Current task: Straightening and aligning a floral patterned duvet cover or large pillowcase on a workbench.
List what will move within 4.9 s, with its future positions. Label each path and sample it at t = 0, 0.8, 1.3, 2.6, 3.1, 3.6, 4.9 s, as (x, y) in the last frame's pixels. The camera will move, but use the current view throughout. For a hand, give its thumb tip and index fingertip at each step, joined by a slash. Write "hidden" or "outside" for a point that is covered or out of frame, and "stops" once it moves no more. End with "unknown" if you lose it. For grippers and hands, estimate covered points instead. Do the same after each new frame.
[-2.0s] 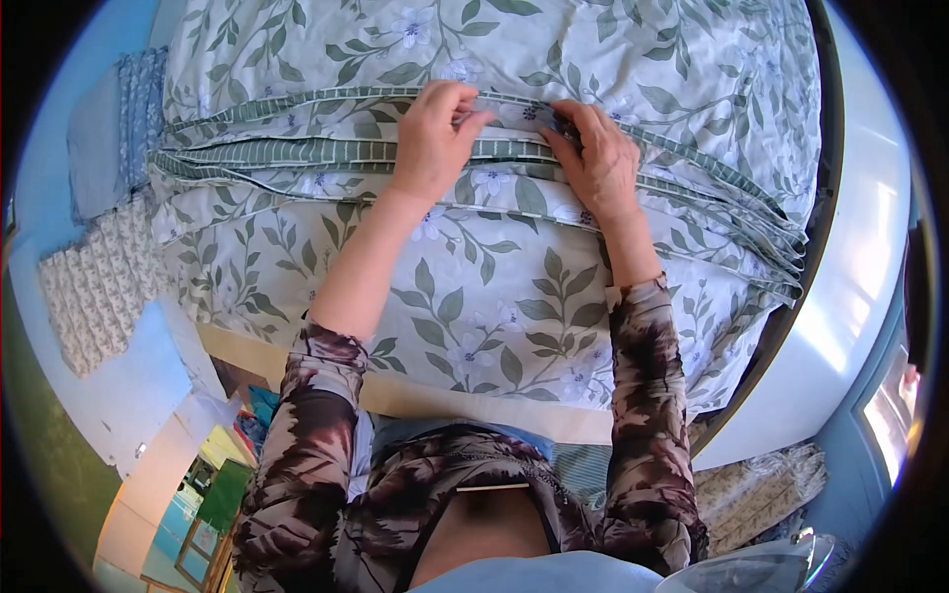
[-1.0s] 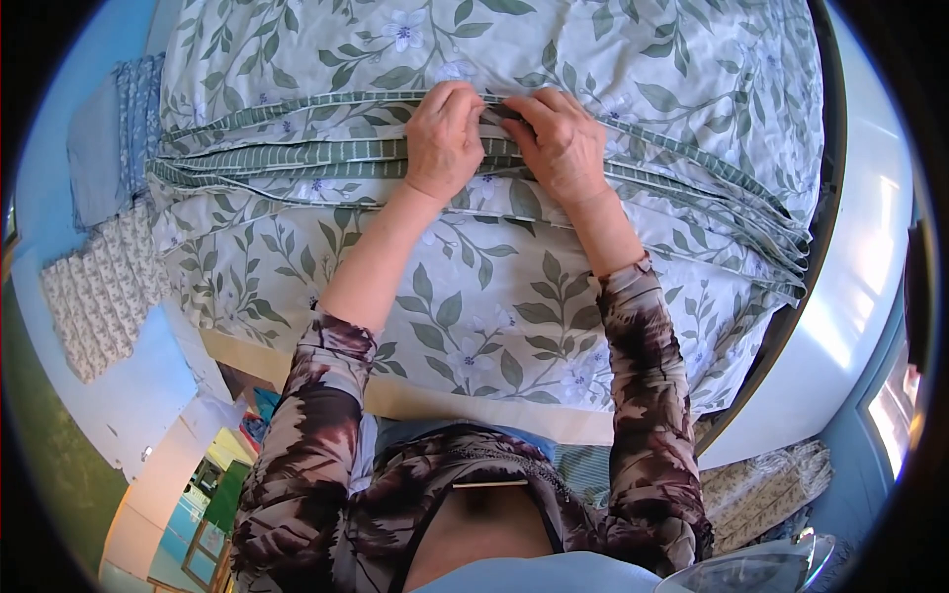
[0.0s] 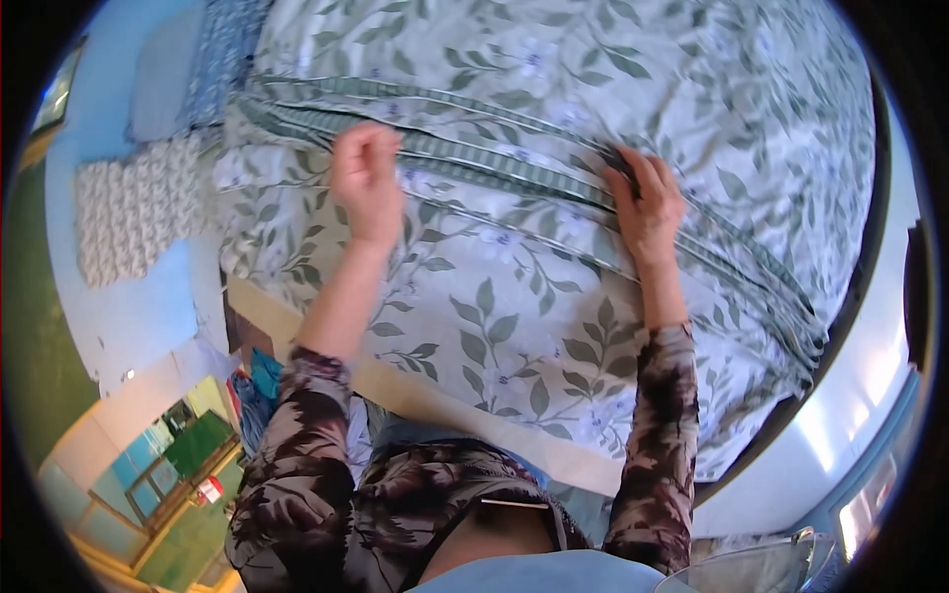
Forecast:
floral duvet cover fabric layers: (541, 133) (526, 123) (627, 178) (667, 180) (665, 183) (631, 173) (540, 163)
small dark thread snips: (621, 168) (623, 172) (774, 269) (807, 334) (811, 345) (814, 357) hidden
left hand: (382, 134)/(384, 133) (376, 122)/(372, 90) (416, 105)/(419, 96) (393, 105)/(390, 104) (392, 105)/(391, 101) (395, 109)/(395, 104) (407, 162)/(406, 153)
right hand: (612, 172)/(621, 150) (629, 185)/(627, 154) (769, 270)/(779, 262) (803, 333)/(812, 326) (810, 342)/(818, 332) (813, 366)/(822, 348) (661, 320)/(665, 293)

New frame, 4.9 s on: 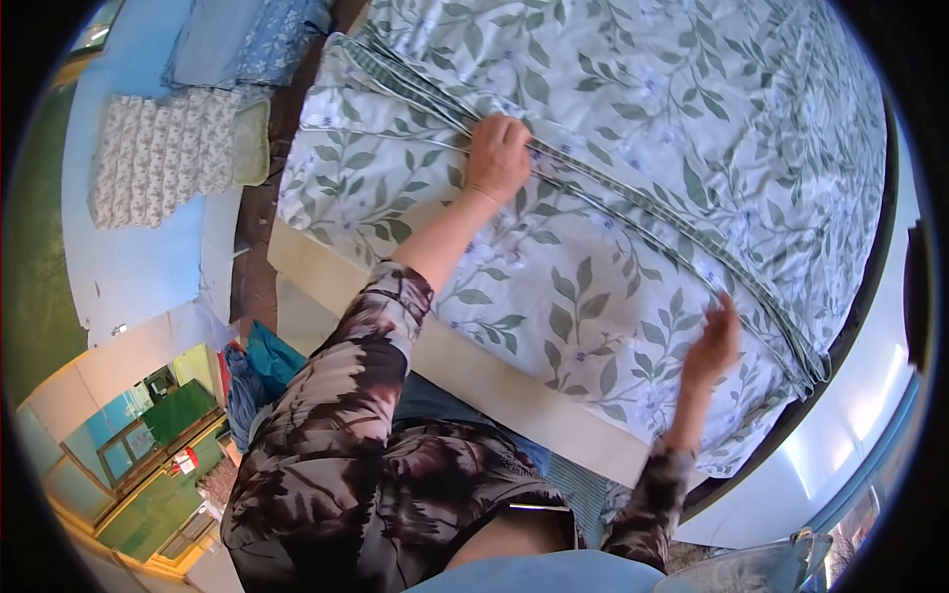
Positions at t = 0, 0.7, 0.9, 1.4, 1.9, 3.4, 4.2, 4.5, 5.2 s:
floral duvet cover fabric layers: (638, 170) (583, 109) (560, 102) (545, 89) (532, 98) (567, 110) (584, 124) (606, 129) (619, 132)
small dark thread snips: hidden (584, 174) (585, 177) (588, 178) (588, 181) (580, 165) (570, 167) stops
left hand: (518, 144)/(523, 136) (419, 73)/(424, 59) (358, 62)/(360, 55) (346, 92)/(345, 86) (345, 82)/(341, 71) (383, 72)/(388, 56) (519, 95)/(516, 90) (555, 109)/(553, 102) (587, 121)/(585, 116)
right hand: (712, 317)/(719, 294) (590, 184)/(594, 151) (591, 185)/(596, 152) (592, 187)/(597, 153) (595, 187)/(601, 153) (586, 178)/(600, 140) (576, 179)/(587, 149) stops

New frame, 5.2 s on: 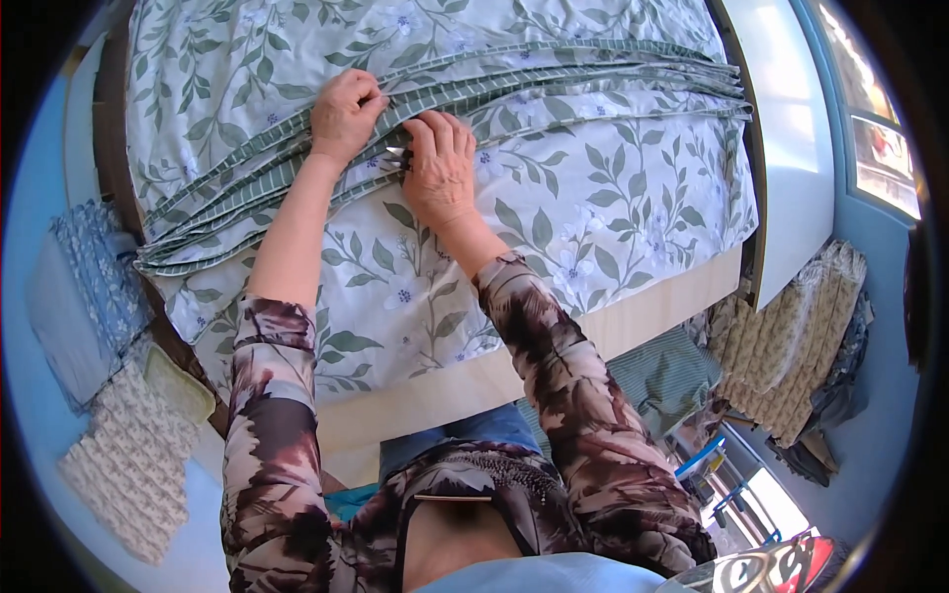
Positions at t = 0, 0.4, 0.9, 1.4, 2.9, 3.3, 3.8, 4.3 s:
floral duvet cover fabric layers: (415, 82) (438, 81) (451, 113) (398, 116) (333, 109) (302, 104) stops
small dark thread snips: (403, 154) (523, 166) (518, 154) (521, 149) (258, 154) (237, 204) (211, 209) (183, 204)
left hand: (383, 100)/(377, 98) (375, 92)/(366, 94) (409, 185)/(411, 178) (323, 216)/(284, 191) (298, 218)/(241, 221) (303, 219)/(246, 223) (302, 218)/(249, 228) (305, 226)/(254, 221)
right hand: (417, 154)/(408, 121) (532, 171)/(523, 138) (534, 158)/(524, 120) (535, 156)/(524, 119) (251, 163)/(250, 149) (236, 204)/(223, 200) (212, 215)/(207, 207) (179, 223)/(181, 208)

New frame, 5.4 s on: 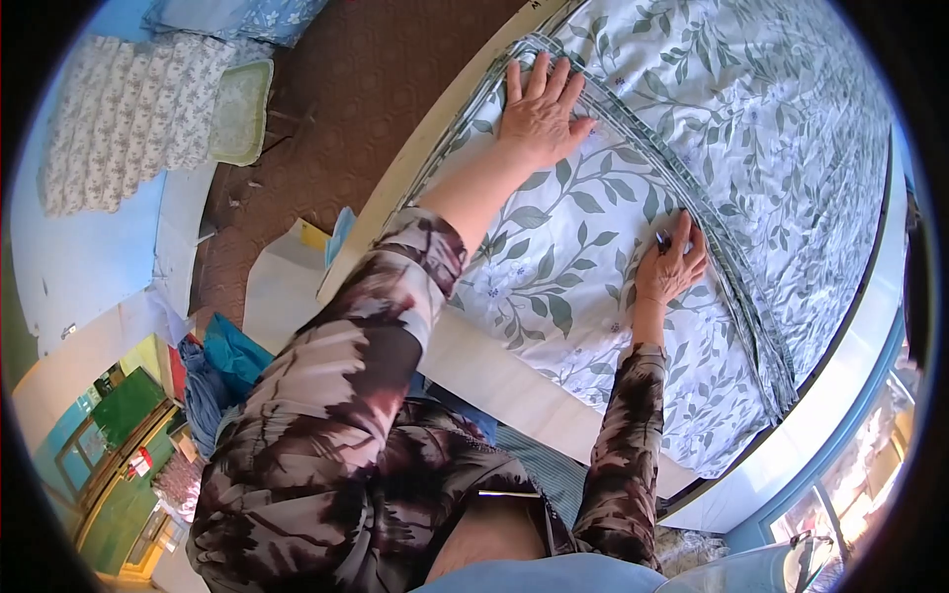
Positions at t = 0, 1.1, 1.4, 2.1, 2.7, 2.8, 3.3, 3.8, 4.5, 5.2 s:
floral duvet cover fabric layers: (712, 185) (606, 207) (661, 169) (738, 180) (762, 105) (768, 116) (719, 116) (745, 135) (713, 126) (712, 80)
small dark thread snips: (663, 242) (564, 248) (546, 252) (536, 248) (518, 248) (484, 249) hidden hidden (446, 202) (555, 95)
left hand: (588, 120)/(581, 72) (411, 253)/(389, 229) (417, 251)/(398, 221) (422, 237)/(398, 207) (415, 253)/(401, 213) (412, 265)/(415, 224) (428, 206)/(435, 205) (550, 52)/(541, 57) (549, 77)/(536, 79) (607, 7)/(598, 9)
right hand: (664, 242)/(686, 211) (571, 248)/(578, 214) (563, 253)/(572, 221) (547, 249)/(565, 218) (511, 257)/(532, 235) (491, 259)/(514, 240) (470, 248)/(497, 234) (462, 245)/(487, 230) (453, 185)/(484, 197) (569, 85)/(588, 93)

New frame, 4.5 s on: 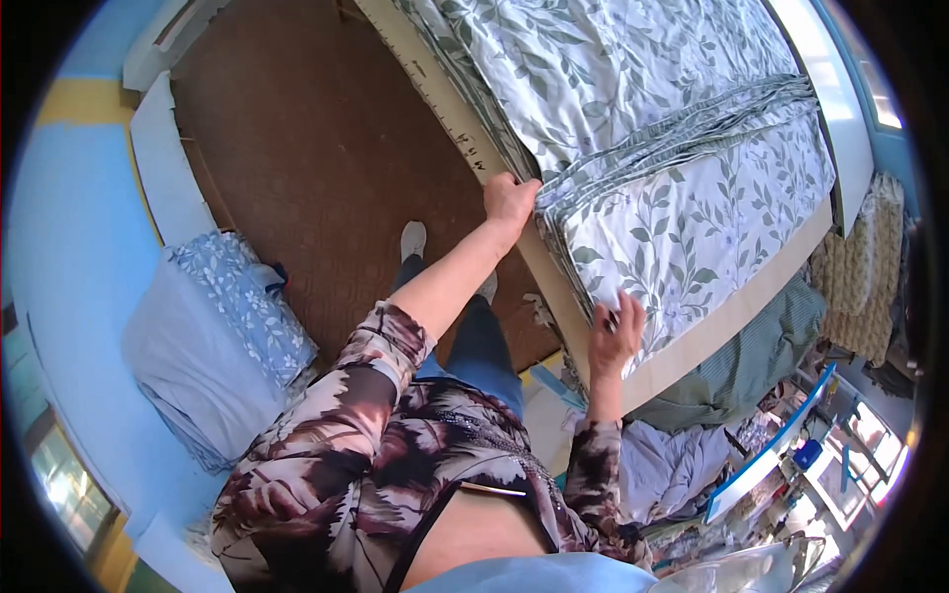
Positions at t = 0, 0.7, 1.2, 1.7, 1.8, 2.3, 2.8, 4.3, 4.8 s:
floral duvet cover fabric layers: (652, 96) (625, 77) (629, 78) (629, 78) (629, 78) (629, 78) (629, 78) (612, 45) (682, 78)
small dark thread snips: (612, 319) (574, 202) (533, 162) (525, 142) (521, 142) (506, 131) (538, 151) (692, 130) (685, 260)
left hand: (535, 184)/(527, 192) (486, 99)/(483, 107) (447, 101)/(447, 107) (485, 115)/(484, 120) (478, 115)/(478, 121) (411, 109)/(404, 109) (427, 43)/(419, 39) (563, 227)/(574, 179) (651, 297)/(691, 265)
right hand: (600, 306)/(622, 291) (565, 182)/(578, 171) (521, 153)/(531, 143) (512, 138)/(523, 123) (509, 138)/(521, 121) (499, 136)/(512, 109) (529, 141)/(534, 135) (668, 111)/(714, 136) (744, 134)/(760, 139)

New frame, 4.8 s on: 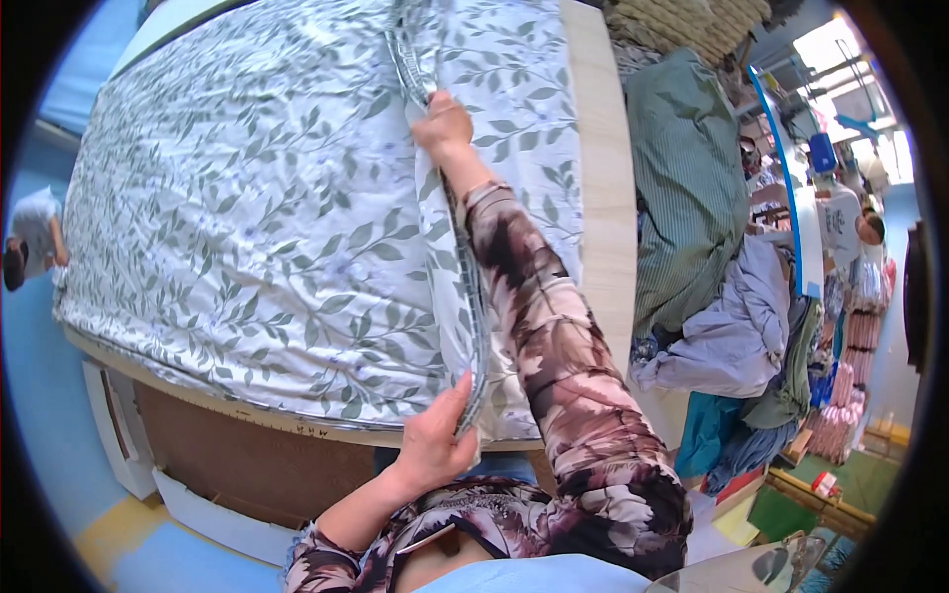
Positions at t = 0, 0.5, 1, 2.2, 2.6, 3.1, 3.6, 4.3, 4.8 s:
floral duvet cover fabric layers: (311, 215) (467, 250) (433, 326) (463, 310) (467, 293) (490, 319) (464, 316) (353, 283) (376, 287)
small dark thread snips: (507, 291) (607, 363) (667, 409) (575, 397) hidden hidden hidden (583, 263) (558, 281)
left hand: (463, 427)/(463, 369) (667, 441)/(682, 382) (515, 444)/(535, 424) (515, 421)/(531, 391) (520, 422)/(532, 388) (520, 423)/(530, 388) (414, 394)/(405, 381) (405, 349)/(400, 359) (502, 310)/(502, 293)
right hand: (421, 121)/(440, 96) (727, 244)/(732, 241) (659, 400)/(654, 396) (597, 372)/(585, 368) (599, 371)/(586, 362) (648, 376)/(642, 374) (740, 322)/(741, 325) (579, 266)/(586, 249) (544, 277)/(554, 264)

